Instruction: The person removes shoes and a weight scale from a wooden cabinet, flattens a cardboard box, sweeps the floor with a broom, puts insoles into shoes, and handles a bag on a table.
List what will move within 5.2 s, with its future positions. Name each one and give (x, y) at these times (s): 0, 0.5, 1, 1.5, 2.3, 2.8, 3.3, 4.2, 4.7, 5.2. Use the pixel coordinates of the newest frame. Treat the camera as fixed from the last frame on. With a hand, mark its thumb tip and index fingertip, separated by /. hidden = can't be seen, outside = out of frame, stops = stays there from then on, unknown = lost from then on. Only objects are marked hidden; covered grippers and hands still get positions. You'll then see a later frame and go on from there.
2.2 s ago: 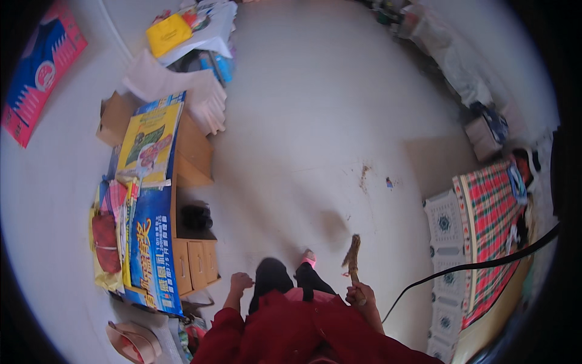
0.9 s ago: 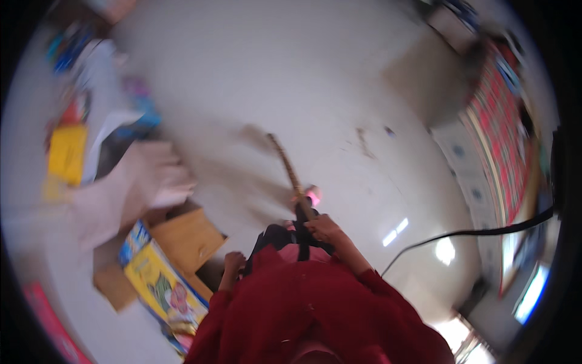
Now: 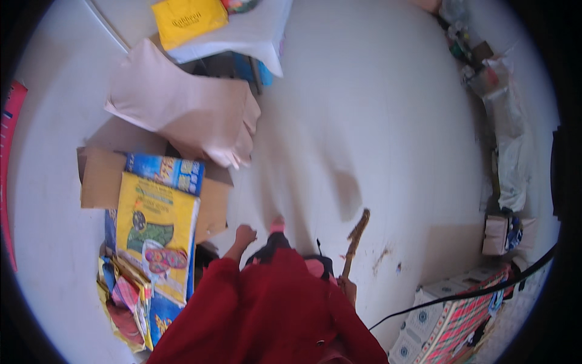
straw hand broom: (352, 248) (355, 204) (352, 138) (350, 94) (326, 68) (323, 51) (313, 51) (318, 56) (316, 55) (318, 60)
yellow tote bag of clothes: (189, 20) (189, 20) (189, 20) (189, 20) (199, 5) (200, 3) outside (199, 16) (197, 26) (196, 28)
left hand: (255, 236)/(250, 236) (256, 225)/(249, 224) (241, 181)/(242, 186) (200, 53)/(199, 53) (192, 17)/(191, 12) (201, 7)/(196, 3) outside outside (206, 0)/(203, 2) (199, 0)/(195, 2)
right hand: (340, 277)/(336, 281) (349, 233)/(349, 234) (354, 156)/(355, 157) (359, 107)/(360, 108) (338, 69)/(339, 69) (336, 55)/(336, 57) (331, 52)/(330, 52) (331, 64)/(331, 62) (330, 60)/(329, 63) (331, 67)/(329, 70)

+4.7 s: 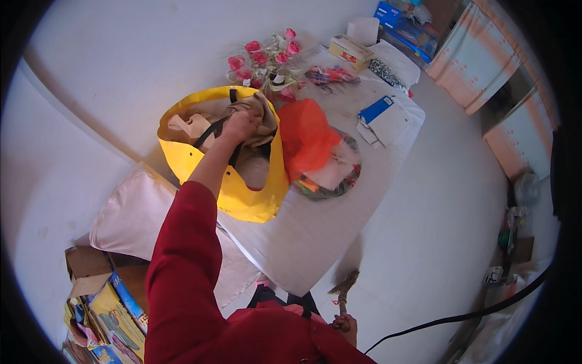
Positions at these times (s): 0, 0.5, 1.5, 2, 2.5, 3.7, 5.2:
straw hand broom: (343, 293) (342, 290) (342, 287) (343, 285) (340, 293) (321, 298) (323, 292)
yellow tote bag of clothes: (229, 155) (227, 157) (230, 161) (225, 165) (214, 178) (165, 300) (182, 255)
left hand: (259, 121)/(256, 115) (250, 109)/(245, 107) (236, 97)/(235, 99) (207, 101)/(218, 92) (158, 123)/(179, 100) (121, 307)/(126, 286) (139, 247)/(141, 240)
right hand: (346, 317)/(343, 317) (344, 313)/(339, 316) (345, 317)/(345, 320) (350, 309)/(349, 313) (349, 313)/(346, 316) (335, 305)/(335, 308) (325, 316)/(325, 319)

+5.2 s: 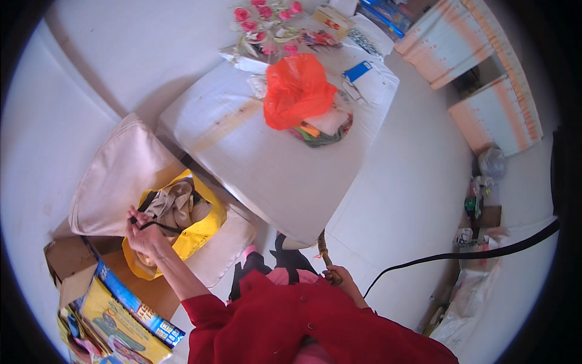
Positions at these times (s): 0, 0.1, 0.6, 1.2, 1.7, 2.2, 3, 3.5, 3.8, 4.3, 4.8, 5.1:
straw hand broom: (322, 244) (321, 245) (321, 243) (328, 242) (327, 260) (307, 345) (286, 346) outside outside outside outside hidden
yellow tote bag of clothes: (176, 223) (177, 223) (179, 226) (196, 225) stops
left hand: (128, 221)/(129, 213) (124, 225)/(125, 216) (140, 211)/(141, 206) (168, 239)/(158, 223) (235, 242)/(231, 229) (302, 304)/(305, 295) (329, 317)/(334, 310) (324, 315)/(327, 311) (344, 302)/(347, 301) (321, 317)/(323, 316) (312, 318)/(317, 313) (317, 308)/(320, 302)
right hand: (329, 268)/(328, 271) (328, 269)/(328, 273) (326, 268)/(326, 272) (315, 275)/(313, 279) (309, 285)/(307, 288) (291, 362)/(288, 363) (259, 356)/(255, 355) outside outside (146, 346)/(138, 345) (139, 323)/(130, 326) outside

